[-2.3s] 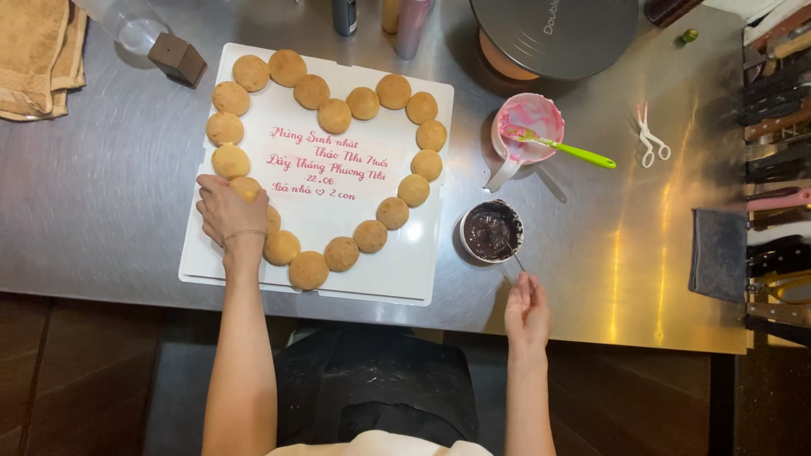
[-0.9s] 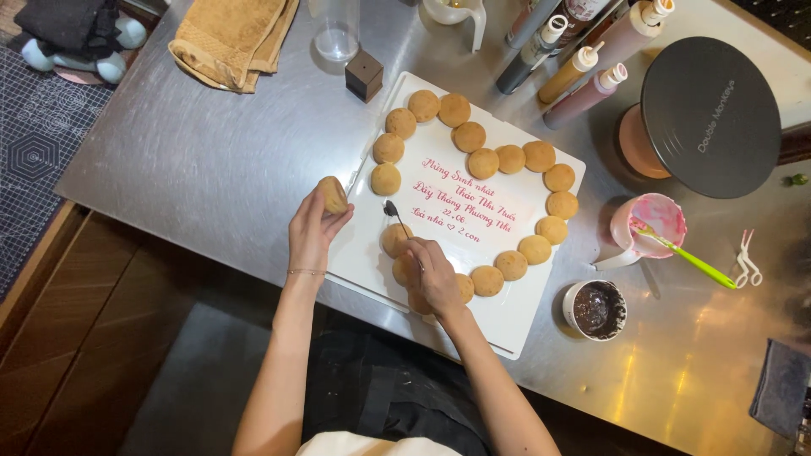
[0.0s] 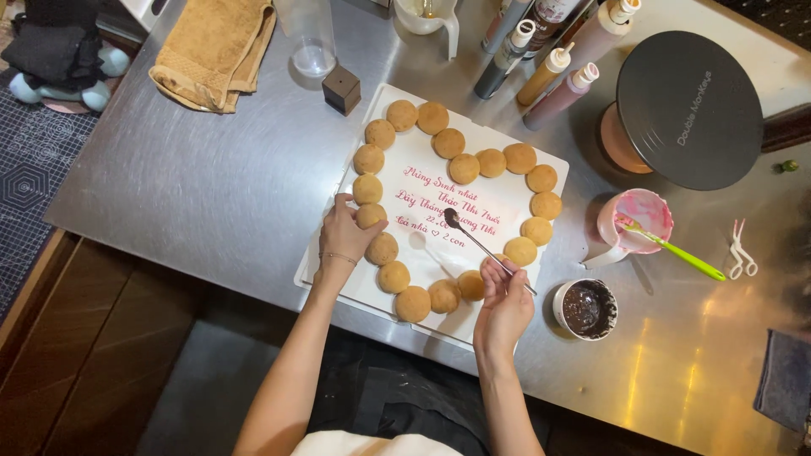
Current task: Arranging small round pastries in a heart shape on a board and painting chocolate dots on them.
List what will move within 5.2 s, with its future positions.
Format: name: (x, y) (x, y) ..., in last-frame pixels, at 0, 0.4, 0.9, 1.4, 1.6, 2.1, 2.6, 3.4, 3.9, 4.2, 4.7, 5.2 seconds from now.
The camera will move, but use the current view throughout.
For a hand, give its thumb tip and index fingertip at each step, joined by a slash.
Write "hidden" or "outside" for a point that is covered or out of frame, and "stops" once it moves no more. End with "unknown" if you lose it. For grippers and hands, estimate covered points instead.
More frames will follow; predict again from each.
long metal spoon: (485, 250) (550, 275) (597, 335) (614, 345) (607, 348) (616, 322) (391, 267) (391, 260) (425, 251) (468, 264) (527, 286) (543, 308)
round golden pastry: (381, 248) (381, 248) (381, 248) (381, 248) (379, 242) (376, 240) (317, 253) (334, 244) (360, 236) (372, 240) (370, 240) (378, 244)
left hand: (386, 226)/(353, 200) (387, 226)/(355, 204) (382, 227)/(358, 209) (391, 239)/(361, 229) (408, 251)/(372, 232) (392, 247)/(362, 229) (315, 248)/(321, 241) (332, 247)/(330, 235) (369, 246)/(342, 228) (385, 250)/(353, 225) (376, 245)/(347, 229) (359, 275)/(356, 236)
right hand: (527, 274)/(504, 263) (593, 315)/(573, 298) (602, 356)/(598, 346) (633, 366)/(617, 352) (638, 377)/(620, 361) (637, 361)/(628, 352) (403, 293)/(402, 281) (398, 287)/(397, 277) (470, 277)/(453, 268) (504, 298)/(488, 286) (567, 337)/(551, 321) (583, 360)/(566, 340)

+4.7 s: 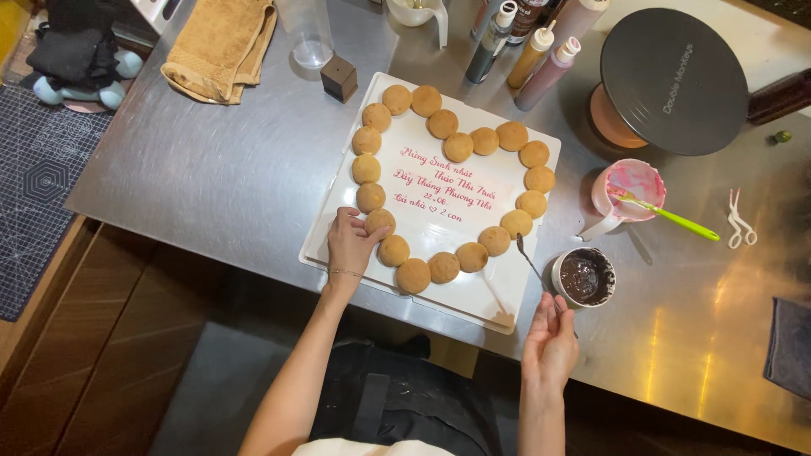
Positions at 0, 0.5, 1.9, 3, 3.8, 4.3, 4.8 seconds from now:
long metal spoon: (532, 266) (549, 286) (600, 321) (501, 289) (408, 266) (455, 270) (521, 298)
round golden pastry: (393, 250) (393, 250) (393, 250) (350, 206) (335, 220) (364, 222) (401, 253)
left hand: (385, 229)/(357, 214) (370, 258)/(366, 221) (389, 268)/(422, 237) (352, 211)/(364, 195) (348, 237)/(339, 207) (372, 245)/(370, 202) (394, 267)/(415, 247)
right hand: (573, 313)/(557, 299) (590, 334)/(573, 316) (611, 333)/(600, 324) (540, 315)/(517, 303) (413, 296)/(411, 284) (478, 283)/(466, 276) (556, 328)/(537, 316)

